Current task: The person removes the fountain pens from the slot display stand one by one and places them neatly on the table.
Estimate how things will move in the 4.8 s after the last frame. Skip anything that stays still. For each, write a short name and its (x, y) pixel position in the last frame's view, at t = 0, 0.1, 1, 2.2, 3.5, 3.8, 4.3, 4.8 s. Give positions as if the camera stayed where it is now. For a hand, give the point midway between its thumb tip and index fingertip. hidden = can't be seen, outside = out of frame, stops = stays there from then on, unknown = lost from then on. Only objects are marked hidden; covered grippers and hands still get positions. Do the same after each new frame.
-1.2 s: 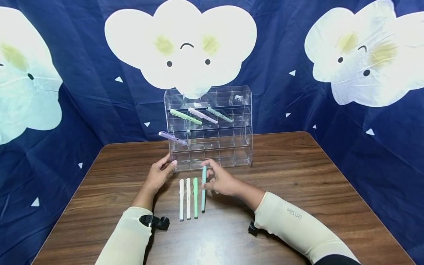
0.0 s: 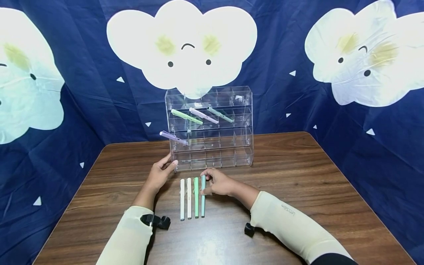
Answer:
right hand: (194, 186) (194, 186) (194, 183) (183, 145) (167, 139) (166, 139) (167, 138) (167, 134)

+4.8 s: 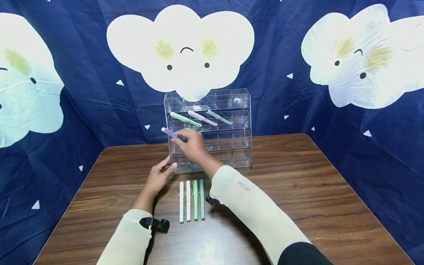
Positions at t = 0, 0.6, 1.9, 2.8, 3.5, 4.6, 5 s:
purple fountain pen: (175, 135) (179, 138) (202, 176) (210, 191) (210, 195) stops
right hand: (166, 137) (171, 141) (187, 165) (199, 180) (199, 184) stops

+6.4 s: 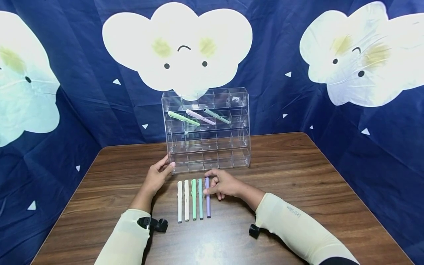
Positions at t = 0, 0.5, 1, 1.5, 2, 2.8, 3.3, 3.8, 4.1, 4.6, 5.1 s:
teal fountain pen: (217, 116) (217, 116) (217, 116) (217, 116) (217, 116) (217, 116) (216, 116) (215, 115) (216, 115) (217, 111) (217, 101)
right hand: (198, 185) (198, 182) (202, 174) (203, 161) (207, 139) (210, 115) (209, 115) (208, 114) (208, 115) (209, 112) (210, 100)

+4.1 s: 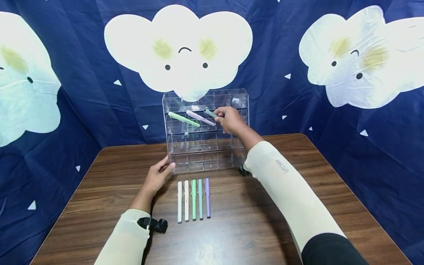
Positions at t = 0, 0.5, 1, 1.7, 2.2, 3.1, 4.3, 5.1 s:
teal fountain pen: (216, 116) (217, 111) (217, 102) (213, 107) (215, 123) (215, 159) (217, 192) (216, 195)
right hand: (208, 116) (210, 113) (210, 101) (205, 107) (205, 119) (204, 146) (207, 180) (207, 184)

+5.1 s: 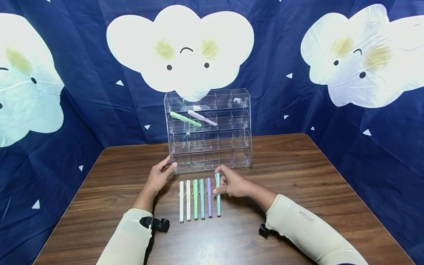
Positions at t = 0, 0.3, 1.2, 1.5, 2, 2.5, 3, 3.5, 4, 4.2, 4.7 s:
right hand: (208, 184) (206, 186) (206, 185) (206, 183) (208, 179) (212, 170) (208, 159) (201, 143) (200, 130) (201, 124) (201, 115)

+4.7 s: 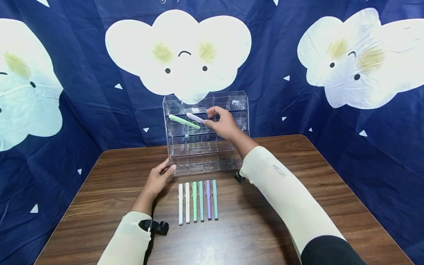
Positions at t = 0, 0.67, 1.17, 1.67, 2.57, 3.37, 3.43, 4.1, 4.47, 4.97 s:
pale lilac fountain pen: (201, 121) (201, 121) (200, 120) (200, 120) (198, 120) (201, 115) (201, 113) (204, 106) (210, 114) (214, 132)
right hand: (199, 117) (196, 121) (192, 120) (192, 121) (192, 121) (193, 114) (194, 113) (198, 106) (203, 113) (208, 122)

